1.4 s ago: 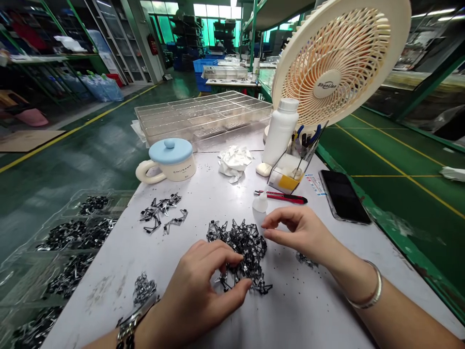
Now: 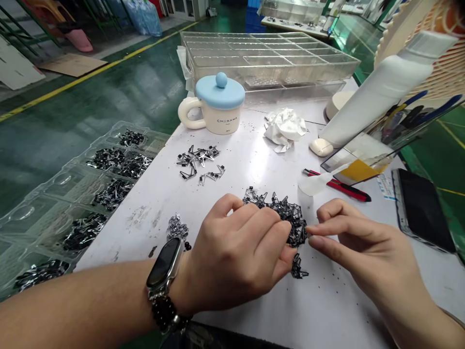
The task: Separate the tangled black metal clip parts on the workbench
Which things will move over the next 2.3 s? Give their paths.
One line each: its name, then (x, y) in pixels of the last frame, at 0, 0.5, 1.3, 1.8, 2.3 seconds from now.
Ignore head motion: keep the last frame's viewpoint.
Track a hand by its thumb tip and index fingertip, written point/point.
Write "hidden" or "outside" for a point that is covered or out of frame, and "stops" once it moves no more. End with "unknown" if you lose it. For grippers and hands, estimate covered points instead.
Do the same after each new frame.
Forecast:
black metal clip: (299, 235) (298, 235) (303, 244) (318, 246) (313, 259)
left hand: (287, 242)/(286, 230) (288, 240)/(284, 234) (293, 247)/(292, 237) (302, 253)/(304, 232) (320, 251)/(317, 241)
right hand: (312, 239)/(310, 233) (310, 238)/(304, 229) (310, 248)/(317, 243) (318, 254)/(324, 219) (319, 260)/(325, 247)

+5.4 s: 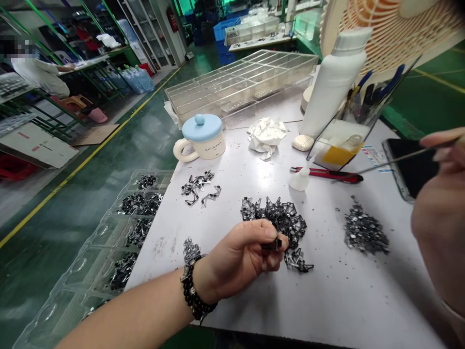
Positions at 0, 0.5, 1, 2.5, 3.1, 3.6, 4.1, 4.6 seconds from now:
left hand: (277, 235)/(264, 246) (280, 237)/(266, 244) (277, 236)/(264, 245) (278, 237)/(266, 245) (278, 239)/(274, 242) (280, 240)/(276, 243) (256, 198)/(255, 190) (224, 197)/(216, 168)

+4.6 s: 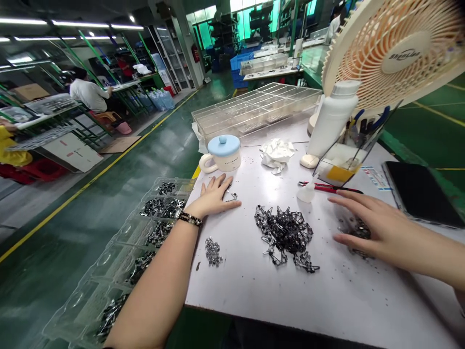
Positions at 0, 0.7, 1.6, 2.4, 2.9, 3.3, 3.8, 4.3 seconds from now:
small white glue bottle: (306, 193) (306, 193) (306, 193) (306, 193) (306, 193) (306, 193) (307, 192) (354, 180)
black metal clip: hidden hidden hidden hidden (291, 224) (294, 222) (292, 237) (300, 247)
left hand: (240, 203)/(234, 178) (241, 189)/(240, 182) (231, 171)/(231, 168) (233, 181)/(231, 183) (289, 236)/(287, 220) (288, 235)/(286, 211) (295, 243)/(290, 226) (302, 259)/(296, 240)
right hand: (334, 235)/(326, 203) (351, 238)/(342, 211) (371, 242)/(353, 218) (293, 235)/(280, 220) (295, 228)/(293, 231) (294, 224)/(295, 229) (302, 196)/(314, 192) (356, 168)/(351, 177)

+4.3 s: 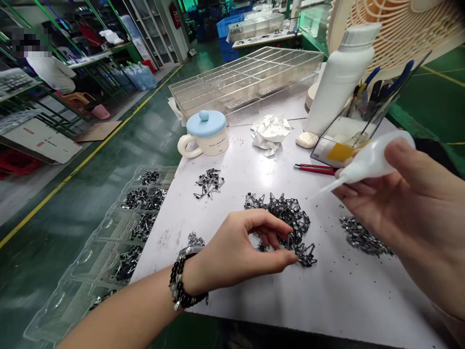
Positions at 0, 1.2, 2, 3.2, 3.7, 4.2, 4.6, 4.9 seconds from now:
small white glue bottle: (373, 160) (359, 188) (366, 187) (374, 188) (321, 170) (314, 181) stops
black metal clip: (296, 247) (302, 257) (303, 257) (302, 253) (302, 263) (205, 340) outside outside
left hand: (300, 263)/(292, 237) (301, 271)/(295, 244) (302, 269)/(295, 244) (302, 265)/(294, 238) (302, 276)/(303, 251) outside/(205, 323) outside outside/(194, 345)
right hand: (381, 141)/(369, 156) (344, 179)/(345, 186) (350, 171)/(349, 184) (361, 169)/(351, 183) (313, 179)/(336, 173) (314, 198)/(329, 192) (190, 239)/(193, 236) (190, 236)/(194, 228)

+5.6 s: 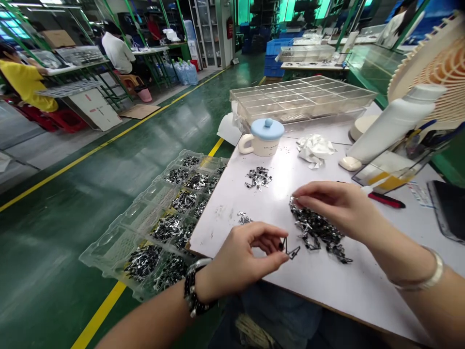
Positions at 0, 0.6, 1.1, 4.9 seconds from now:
black metal clip: (288, 250) (351, 214) (346, 212) (360, 234)
tiny silver metal piece: (293, 200) (373, 209) (357, 217) hidden
left hand: (291, 261)/(289, 238) (356, 226)/(352, 209) (348, 224)/(347, 208) (369, 245)/(353, 228)
right hand: (299, 200)/(293, 199) (384, 223)/(386, 214) (359, 222)/(359, 217) (408, 184)/(415, 171)

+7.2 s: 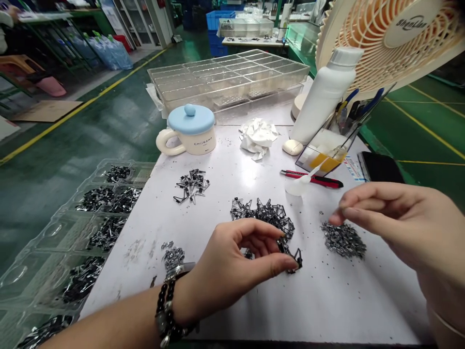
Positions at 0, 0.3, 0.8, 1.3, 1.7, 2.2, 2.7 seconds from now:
left hand: (300, 266)/(284, 240) (297, 266)/(282, 239) (294, 264)/(281, 239) (291, 267)/(290, 242) (289, 266)/(288, 240) (290, 266)/(287, 240) (294, 272)/(287, 246)
right hand: (340, 211)/(340, 209) (317, 225)/(319, 221) (324, 233)/(318, 218) (301, 248)/(299, 242) (296, 249)/(296, 241) (296, 249)/(296, 243) (299, 256)/(309, 249)

